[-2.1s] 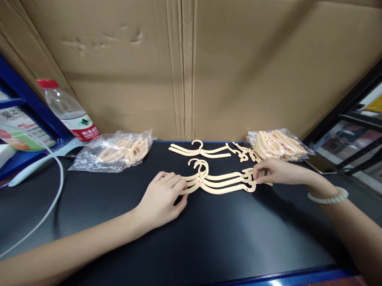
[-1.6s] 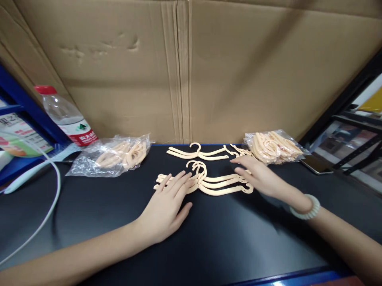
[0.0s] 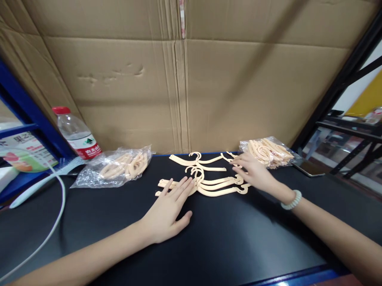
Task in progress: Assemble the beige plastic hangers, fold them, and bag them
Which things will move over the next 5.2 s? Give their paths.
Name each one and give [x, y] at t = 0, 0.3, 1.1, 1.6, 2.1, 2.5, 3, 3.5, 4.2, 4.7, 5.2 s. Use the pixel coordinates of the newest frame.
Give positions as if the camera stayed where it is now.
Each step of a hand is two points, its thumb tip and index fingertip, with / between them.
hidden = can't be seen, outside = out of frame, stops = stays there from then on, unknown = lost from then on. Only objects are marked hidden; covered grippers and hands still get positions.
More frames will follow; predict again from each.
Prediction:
beige plastic hanger: [196, 164] [196, 164] [196, 164] [198, 165] [197, 162] [194, 155] [187, 176] [188, 178] [189, 181] [190, 182] [190, 177]
beige hanger extension arm: [251, 167] [252, 167] [255, 164] [248, 167] [248, 162] [257, 155] [233, 158] [239, 165] [238, 168] [237, 167] [243, 164]
left hand: [188, 210]/[197, 182] [187, 211]/[199, 186] [179, 168]/[184, 166] [183, 166]/[186, 164] [187, 159]/[187, 158] [187, 166]/[188, 169] [182, 184]/[185, 182] [181, 185]/[185, 183] stops
right hand: [235, 168]/[231, 165] [250, 164]/[256, 167] [249, 156]/[256, 163] [241, 166]/[242, 163] [244, 163]/[242, 161] [252, 154]/[258, 161] [236, 169]/[238, 168] [234, 174]/[236, 172] [233, 178]/[236, 177] [231, 180]/[235, 178] [229, 176]/[235, 176]

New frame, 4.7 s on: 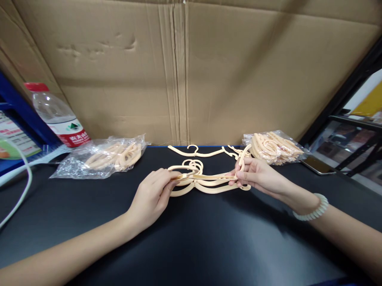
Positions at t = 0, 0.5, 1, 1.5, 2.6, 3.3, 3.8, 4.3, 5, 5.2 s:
beige plastic hanger: [186, 176] [186, 169] [180, 156] [196, 193] [195, 183] [196, 185] stops
beige hanger extension arm: [242, 160] [249, 156] [255, 158] [255, 189] hidden [259, 180] [256, 183] stops
beige hanger extension arm: hidden hidden hidden hidden hidden [256, 163] [257, 163] [258, 164] [261, 157] [265, 148]
left hand: [174, 180]/[181, 178] [174, 181]/[181, 177] [172, 174]/[174, 168] [177, 202]/[179, 207] [181, 193]/[186, 174] unknown
right hand: [234, 175]/[239, 173] [233, 171]/[239, 170] [251, 156]/[248, 157] [256, 189]/[260, 186] [230, 180]/[224, 165] [223, 197]/[216, 172] [246, 159]/[239, 153] [264, 170]/[259, 169] [268, 157]/[268, 165] [271, 146]/[267, 151]

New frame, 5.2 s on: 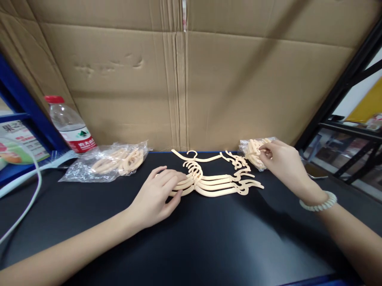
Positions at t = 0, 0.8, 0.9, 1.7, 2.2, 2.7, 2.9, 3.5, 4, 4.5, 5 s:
beige plastic hanger: [194, 159] [193, 156] [192, 152] [185, 166] [183, 169] [184, 171] [183, 169] [184, 172] [185, 171] [186, 175] [187, 177]
beige hanger extension arm: [258, 153] [242, 149] [245, 148] [243, 160] [238, 165] [234, 163] [235, 162] [234, 165] stops
left hand: [178, 189]/[188, 181] [186, 158]/[183, 157] [183, 154]/[181, 154] [175, 182]/[178, 174] [175, 181]/[178, 174] [175, 182]/[179, 175] [175, 181]/[178, 175] [175, 182]/[179, 175] [175, 182]/[180, 176] [176, 181]/[181, 178] [176, 183]/[181, 179]
right hand: [263, 152]/[261, 156] [254, 145]/[250, 142] [256, 143]/[252, 144] [234, 168]/[234, 168] [234, 177]/[234, 177] [232, 180]/[235, 178] [232, 179]/[233, 178] [232, 176]/[233, 178] [230, 174]/[233, 176] [230, 180]/[233, 180] [228, 180]/[233, 180]

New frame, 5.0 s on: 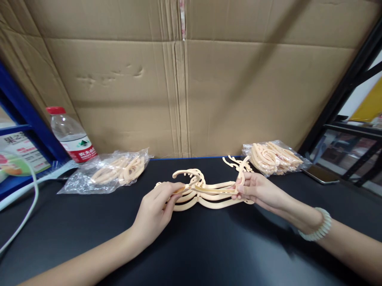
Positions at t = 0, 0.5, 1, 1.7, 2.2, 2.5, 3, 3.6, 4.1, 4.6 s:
beige plastic hanger: [198, 197] [198, 197] [198, 197] [198, 197] [198, 183] [198, 184] [200, 187] [202, 190] [202, 190] [203, 187]
beige plastic hanger: [198, 194] [198, 194] [198, 194] [198, 194] [198, 180] [198, 180] [200, 183] [202, 186] [202, 186] [203, 182]
beige plastic hanger: hidden [197, 184] [197, 184] [197, 184] [197, 176] [198, 177] [199, 179] [201, 181] [201, 181] [202, 178]
beige plastic hanger: [198, 201] [198, 201] [198, 201] [198, 201] [198, 187] [198, 188] [200, 191] [202, 194] [202, 195] [202, 191]
beige plastic hanger: [190, 187] [184, 173] [181, 169] [198, 201] [197, 191] [198, 192] [199, 196] [201, 198] [201, 199] [202, 195]
beige hanger extension arm: [253, 196] [253, 196] [253, 196] [248, 190] [246, 188] [246, 188] [259, 187] hidden hidden [259, 185]
beige hanger extension arm: [241, 173] [251, 164] [253, 170] [257, 199] [254, 192] [255, 191] [263, 192] [258, 199] [257, 200] [264, 191]
beige hanger extension arm: hidden hidden [231, 164] [231, 164] [231, 164] [231, 164] [231, 164] [231, 164] [221, 162] [219, 162]
left hand: [178, 193]/[184, 189] [178, 190]/[182, 177] [172, 186]/[177, 178] [180, 209]/[181, 216] [181, 198]/[185, 195] [183, 199]/[185, 182] [186, 204]/[184, 180] [187, 207]/[187, 184] [187, 207]/[187, 185] [190, 203]/[188, 182]
right hand: [234, 189]/[240, 188] [234, 179]/[235, 182] [254, 172]/[252, 171] [261, 198]/[261, 199] [259, 191]/[260, 192] [245, 178]/[242, 175] [225, 201]/[222, 180] [243, 172]/[247, 173] [238, 173]/[233, 168] [222, 201]/[221, 179]

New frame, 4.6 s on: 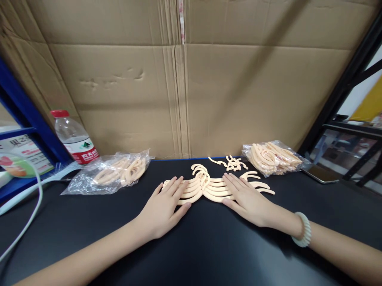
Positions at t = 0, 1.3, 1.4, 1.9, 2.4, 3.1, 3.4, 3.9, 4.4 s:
beige plastic hanger: [203, 195] [204, 193] [204, 193] [204, 193] [204, 193] [205, 193] [220, 179] [228, 179] [227, 180]
beige hanger extension arm: [241, 164] [241, 164] [242, 164] [240, 162] [170, 214] [157, 198] [145, 190] [161, 188] [157, 190]
left hand: [191, 203]/[188, 182] [182, 198]/[189, 190] [182, 199]/[189, 191] [177, 202]/[186, 197] [199, 218]/[198, 214] [178, 196]/[176, 197] [171, 190]/[171, 194] [181, 201]/[176, 202] [179, 199]/[175, 201]
right hand: [222, 200]/[221, 179] [246, 164]/[243, 164] [242, 166]/[240, 166] [242, 160]/[239, 163] [199, 214]/[198, 215] [215, 198]/[221, 200] [221, 189]/[223, 184] [219, 184]/[219, 187] [220, 186]/[219, 189]

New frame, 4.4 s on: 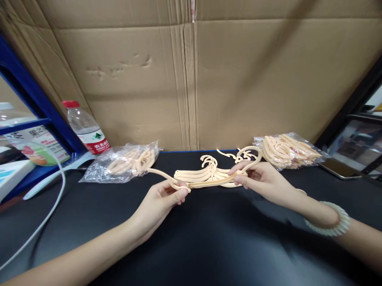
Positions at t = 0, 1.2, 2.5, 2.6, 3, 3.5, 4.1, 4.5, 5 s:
beige plastic hanger: [213, 177] [213, 177] [213, 177] [213, 177] [213, 177] [213, 177] [213, 177] [210, 169] [211, 169]
beige plastic hanger: [213, 174] [213, 174] [213, 174] [213, 174] [213, 174] [213, 174] [213, 174] [210, 166] [211, 165]
beige plastic hanger: [212, 170] [212, 170] [212, 170] [212, 170] [212, 170] [212, 170] [212, 170] [210, 163] [210, 162]
beige plastic hanger: [213, 180] [213, 180] [213, 180] [213, 180] [213, 180] [213, 180] [213, 180] [210, 173] [210, 173]
beige plastic hanger: [241, 172] [243, 185] [239, 176] [239, 176] [241, 170] [229, 195] [225, 195] [222, 183] [223, 181]
beige hanger extension arm: [268, 177] [268, 177] [268, 177] [268, 177] [268, 177] [268, 177] [268, 177] [260, 168] hidden
beige hanger extension arm: hidden [285, 181] [299, 200] [299, 200] [306, 201] [297, 194] [291, 191] [280, 182] [277, 183]
beige hanger extension arm: [169, 180] [173, 181] [162, 192] [161, 194] [172, 172] [151, 223] [156, 206] [162, 190] [163, 190]
left hand: [191, 190]/[187, 191] [189, 196]/[183, 196] [191, 193]/[179, 198] [191, 194]/[177, 199] [202, 223]/[197, 233] [194, 229]/[217, 220] [195, 224]/[206, 212] [200, 220]/[204, 193] [197, 219]/[204, 194]
right hand: [233, 177]/[231, 181] [236, 189]/[230, 189] [233, 178]/[233, 178] [233, 176]/[234, 176] [238, 168]/[238, 170] [225, 190]/[226, 171] [222, 210]/[216, 179] [216, 196]/[214, 170] [229, 160]/[226, 155]

